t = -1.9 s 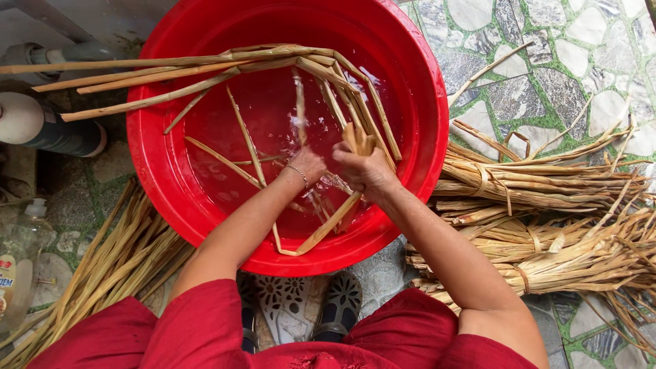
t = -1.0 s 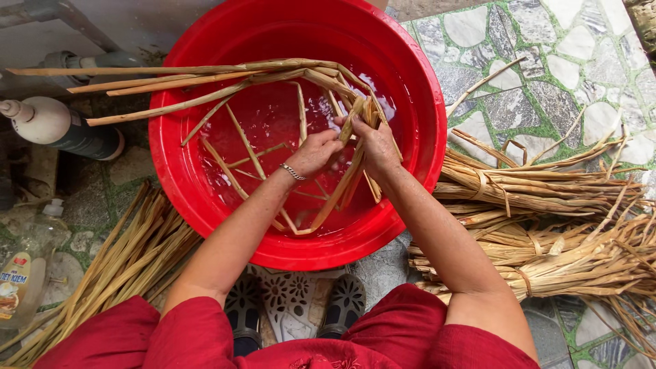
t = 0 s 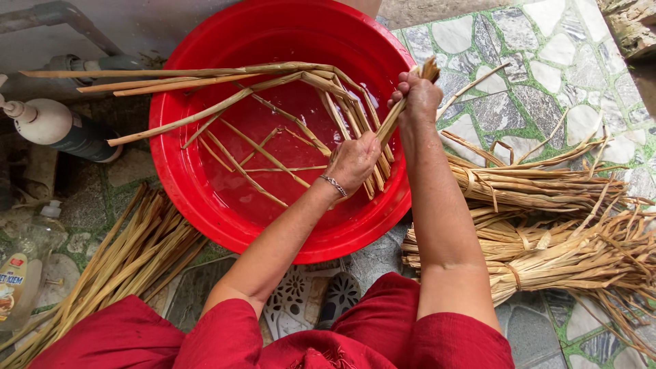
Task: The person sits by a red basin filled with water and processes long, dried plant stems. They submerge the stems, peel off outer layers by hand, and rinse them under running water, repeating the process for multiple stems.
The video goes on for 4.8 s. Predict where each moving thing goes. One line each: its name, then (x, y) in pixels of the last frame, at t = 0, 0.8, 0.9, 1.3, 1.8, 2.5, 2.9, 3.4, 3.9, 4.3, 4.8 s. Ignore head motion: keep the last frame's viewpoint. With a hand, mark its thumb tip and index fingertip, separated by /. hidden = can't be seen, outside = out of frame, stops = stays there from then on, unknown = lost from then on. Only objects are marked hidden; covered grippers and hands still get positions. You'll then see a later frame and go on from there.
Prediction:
bunch of long dried plant stems: (381, 138) (385, 166) (377, 167) (372, 197) (369, 189) (366, 192) (365, 197) (362, 203) (357, 202) (351, 199) (369, 190)
left hand: (376, 143)/(369, 151) (362, 188)/(361, 186) (353, 181)/(349, 189) (324, 160)/(324, 154) (270, 155)/(267, 136) (285, 150)/(281, 144) (289, 158)/(289, 154) (303, 177)/(310, 154) (313, 174)/(318, 167) (299, 167)/(305, 164) (275, 163)/(274, 151)
right hand: (407, 75)/(404, 76) (450, 87)/(447, 83) (442, 86)/(439, 86) (358, 135)/(339, 128) (322, 152)/(319, 150) (321, 151)/(321, 149) (322, 156)/(318, 148) (319, 168)/(316, 157) (327, 166)/(326, 159) (320, 169)/(316, 163) (316, 148)/(312, 132)

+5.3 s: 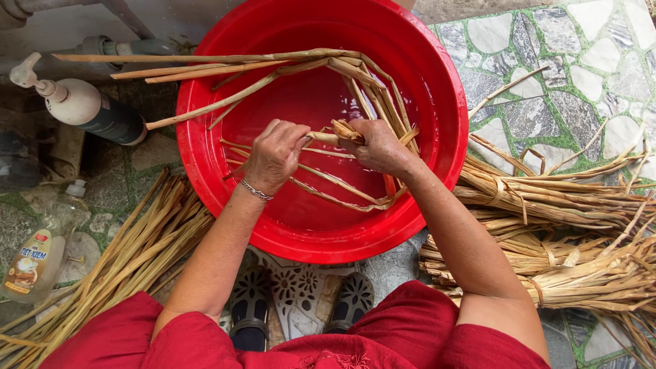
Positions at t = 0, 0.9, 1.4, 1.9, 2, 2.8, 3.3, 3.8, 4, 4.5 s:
bunch of long dried plant stems: (391, 189) (393, 194) (389, 198) (387, 201) (386, 201) (393, 204) (359, 213) (372, 180) (403, 161) (426, 162)
left hand: (311, 138)/(308, 129) (328, 153)/(326, 154) (332, 155)/(331, 147) (334, 155)/(326, 152) (332, 153)/(322, 153) (327, 138)/(334, 118) (326, 149)/(332, 153) (384, 139)/(381, 148) (392, 159)/(384, 167) (343, 184)/(334, 191)
right hand: (341, 141)/(349, 142) (341, 144)/(346, 141) (339, 149)/(345, 145) (338, 152)/(340, 150) (336, 151)/(339, 149) (414, 88)/(395, 101) (359, 151)/(363, 161) (417, 85)/(409, 96) (472, 73)/(468, 82) (556, 111)/(561, 117)

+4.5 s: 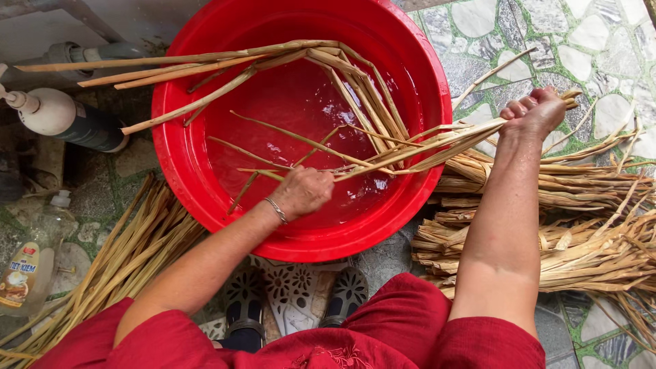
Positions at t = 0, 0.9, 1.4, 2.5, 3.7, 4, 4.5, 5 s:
bunch of long dried plant stems: (410, 156) (359, 196) (352, 199) (357, 146) (424, 145) (406, 141) (344, 146) (406, 119)
left hand: (327, 182)/(319, 190) (358, 132)/(364, 129) (334, 127)/(335, 127) (391, 86)/(383, 93) (344, 226)/(333, 223) (308, 161)/(327, 113) (280, 175)/(287, 169) (278, 134)/(278, 134)
right hand: (538, 96)/(543, 103) (365, 134)/(372, 136) (371, 124)/(364, 128) (429, 34)/(422, 36) (563, 143)/(563, 138) (558, 88)/(550, 88) (433, 74)/(427, 78) outside/(623, 101)

